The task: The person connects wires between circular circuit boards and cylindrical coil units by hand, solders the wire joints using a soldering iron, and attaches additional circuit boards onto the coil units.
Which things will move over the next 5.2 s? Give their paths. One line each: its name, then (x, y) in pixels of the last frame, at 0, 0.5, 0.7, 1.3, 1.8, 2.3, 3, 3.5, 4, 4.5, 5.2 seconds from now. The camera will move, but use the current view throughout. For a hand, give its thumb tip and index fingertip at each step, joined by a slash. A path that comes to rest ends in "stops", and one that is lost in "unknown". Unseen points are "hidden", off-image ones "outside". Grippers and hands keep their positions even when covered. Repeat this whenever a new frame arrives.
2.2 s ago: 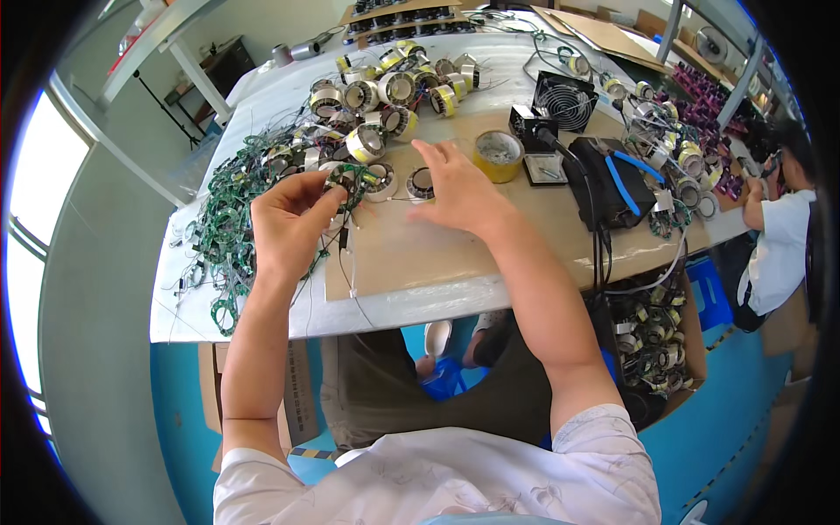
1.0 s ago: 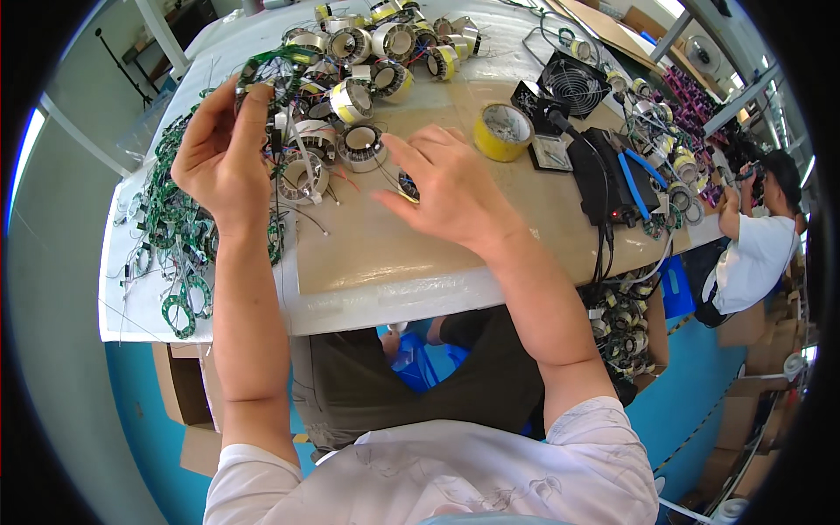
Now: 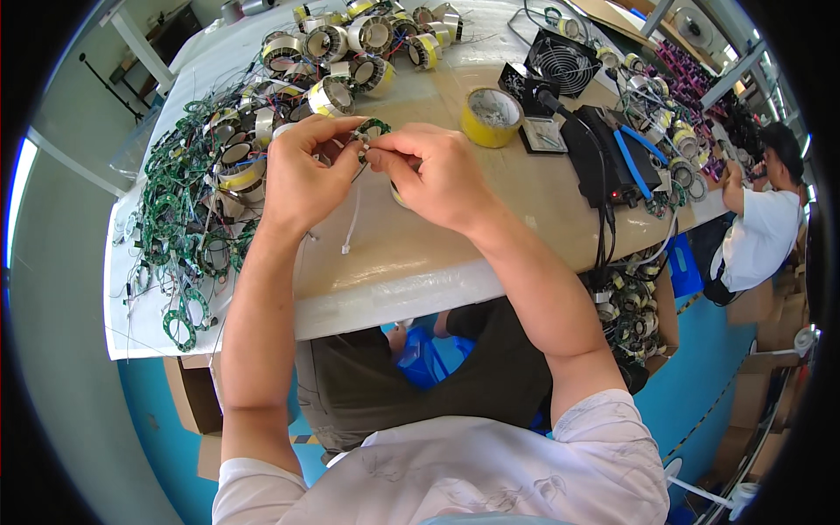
green ring circuit board with wires: (371, 129) (376, 136) (380, 134) (384, 136) (384, 138) (381, 138) (384, 139) (388, 128) (392, 128) (391, 128) (385, 139)
left hand: (353, 144)/(360, 120) (354, 153)/(366, 128) (361, 152)/(371, 123) (370, 155)/(374, 129) (372, 153)/(374, 126) (367, 154)/(373, 128) (369, 154)/(376, 134) (368, 149)/(373, 124) (370, 150)/(372, 126) (370, 150)/(375, 127) (378, 148)/(376, 131)
right hand: (374, 158)/(374, 147) (378, 155)/(379, 147) (381, 153)/(382, 147) (387, 156)/(385, 151) (387, 152)/(394, 150) (381, 156)/(389, 151) (381, 159)/(388, 155) (382, 151)/(389, 146) (381, 153)/(394, 150) (381, 152)/(389, 144) (437, 187)/(437, 118)

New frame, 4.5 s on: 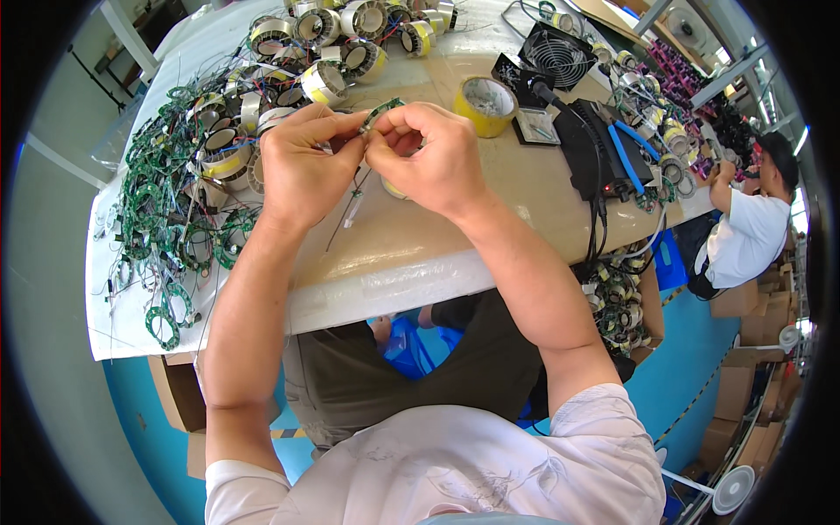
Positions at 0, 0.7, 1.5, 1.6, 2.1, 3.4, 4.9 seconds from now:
green ring circuit board with wires: (383, 113) (376, 124) (401, 131) (406, 132) (403, 135) (417, 139) (412, 140)
left hand: (360, 135)/(367, 111) (369, 133)/(366, 116) (394, 153)/(404, 132) (409, 170)/(413, 148) (409, 169)/(411, 150) (408, 162)/(416, 140) (404, 156)/(410, 131)
right hand: (372, 137)/(380, 129) (428, 174)/(430, 104) (413, 194)/(415, 180) (422, 195)/(418, 179) (422, 184)/(417, 166) (446, 177)/(443, 166) (416, 188)/(412, 176)

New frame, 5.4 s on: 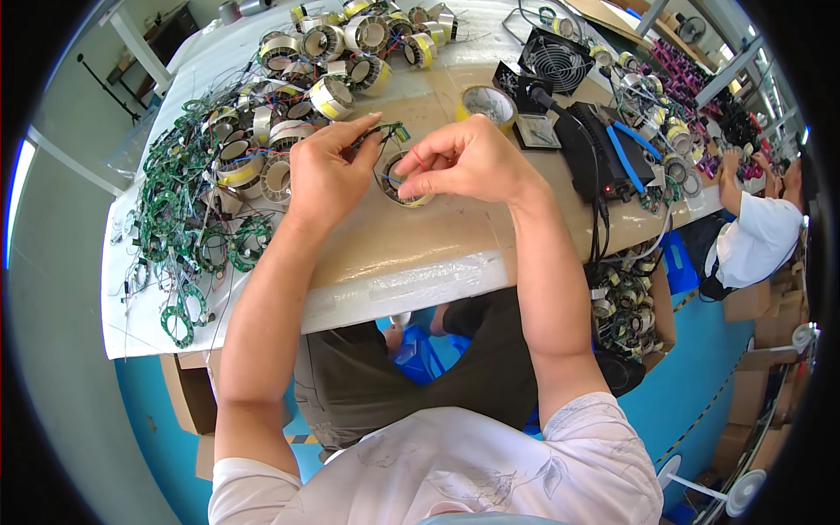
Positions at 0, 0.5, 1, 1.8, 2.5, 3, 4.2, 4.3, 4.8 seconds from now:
green ring circuit board with wires: (387, 133) (387, 110) (393, 109) (395, 110) (398, 117) (394, 112) (398, 113) (399, 112) (403, 123)
left hand: (376, 138)/(375, 116) (364, 124)/(365, 104) (368, 129)/(371, 110) (372, 132)/(377, 111) (372, 131)/(378, 122) (372, 125)/(375, 120) (377, 126)/(381, 119) (377, 128)/(380, 118) (396, 146)/(401, 128)
right hand: (408, 187)/(406, 170) (392, 137)/(391, 127) (387, 134)/(394, 128) (390, 135)/(397, 129) (390, 137)/(396, 133) (393, 127)/(404, 126) (395, 125)/(414, 122) (396, 124)/(414, 121) (422, 141)/(429, 143)

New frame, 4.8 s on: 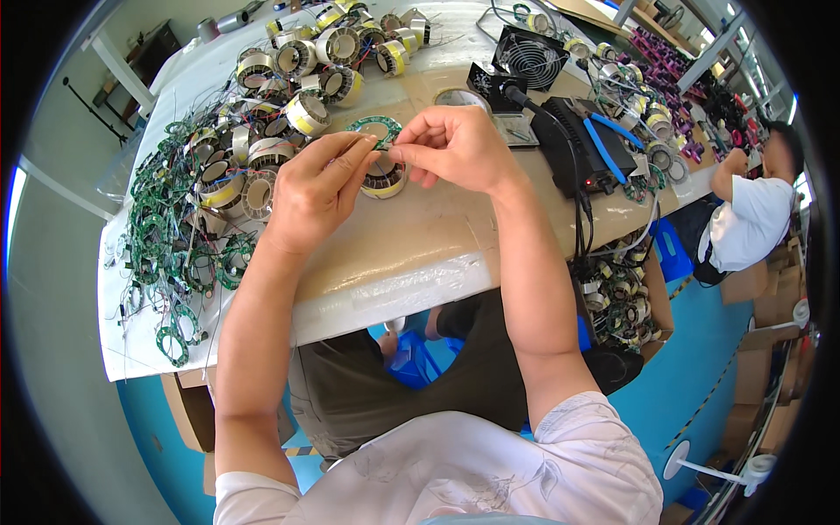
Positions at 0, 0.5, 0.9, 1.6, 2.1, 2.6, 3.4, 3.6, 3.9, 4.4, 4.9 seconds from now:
black soldering iron: (521, 98) (521, 98) (521, 98) (521, 98) (521, 98) (521, 98) (536, 129) (480, 163) (472, 177) stops
left hand: (370, 156)/(373, 138) (371, 157)/(376, 137) (343, 138)/(330, 104) (332, 146)/(323, 150) (347, 149)/(338, 148) stops
right hand: (395, 149)/(404, 150) (391, 121)/(387, 117) (390, 123)/(390, 114) (391, 122)/(393, 113) (391, 124)/(391, 114) (484, 101)/(474, 107) (567, 134)/(559, 130) (514, 170)/(501, 152) (508, 176)/(484, 160) (498, 177)/(475, 165) (491, 178)/(477, 170)

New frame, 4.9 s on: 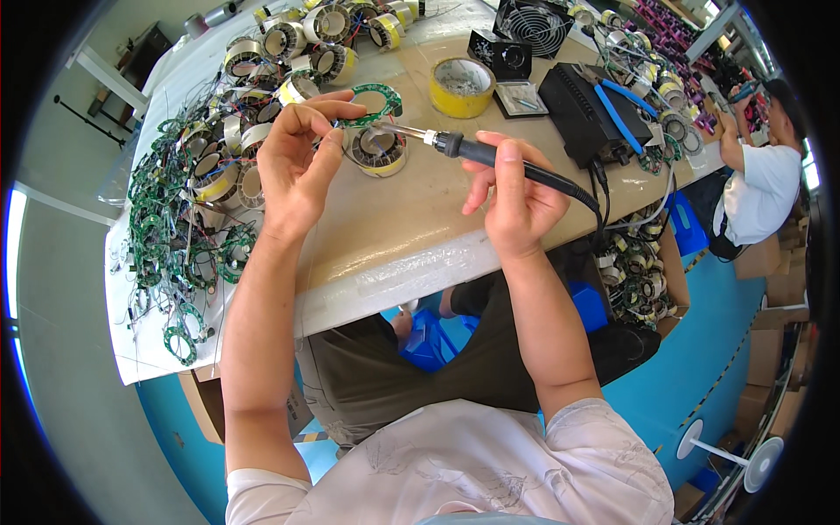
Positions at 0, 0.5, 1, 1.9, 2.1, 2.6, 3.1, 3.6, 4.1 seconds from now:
black soldering iron: (472, 151) (493, 135) (508, 134) (405, 94) (484, 91) (491, 128) stops
left hand: (338, 133)/(331, 133) (341, 130)/(330, 129) (347, 127)/(337, 132) (348, 131)/(339, 130) (348, 129)/(341, 129) (350, 125)/(342, 124) stops
right hand: (498, 149)/(483, 142) (523, 132)/(501, 122) (488, 129)/(485, 102) (401, 118)/(383, 95) (481, 110)/(480, 69) (516, 123)/(496, 111) (507, 122)/(493, 113) stops

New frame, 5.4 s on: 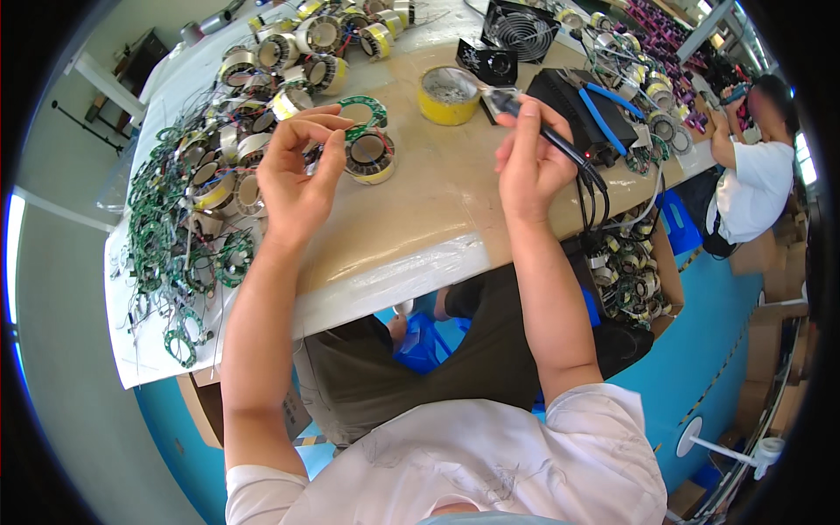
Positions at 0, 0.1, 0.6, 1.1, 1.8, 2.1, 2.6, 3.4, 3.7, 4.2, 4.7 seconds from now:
green ring circuit board with wires: (358, 117) (371, 114) (363, 121) (392, 103) hidden hidden hidden hidden hidden hidden hidden
cylindrical coil unit with yellow tape: (369, 156) (369, 156) (369, 156) (399, 154) hidden hidden hidden hidden hidden hidden hidden
black soldering iron: (522, 112) (547, 109) (517, 79) stops
cylindrical coil unit with yellow tape: hidden hidden hidden hidden hidden hidden (331, 40) (369, 41) (382, 65) (358, 127) (361, 129)
left hand: (341, 136)/(334, 136) (347, 136)/(339, 138) (345, 143)/(337, 144) (314, 132)/(308, 136) (335, 118)/(334, 124) (367, 146)/(375, 131) (367, 189)/(386, 186) (339, 158)/(363, 152) (326, 157)/(354, 145) (349, 145)/(336, 109) (369, 160)/(328, 118)
right hand: (527, 109)/(522, 103) (540, 105)/(539, 101) (492, 89)/(479, 100) (396, 120)/(413, 120) (656, 92)/(665, 100) (522, 44)/(529, 42) (341, 29)/(320, 22) (368, 38)/(394, 18) (389, 78)/(416, 56) (377, 136)/(383, 98) (368, 164)/(359, 99)

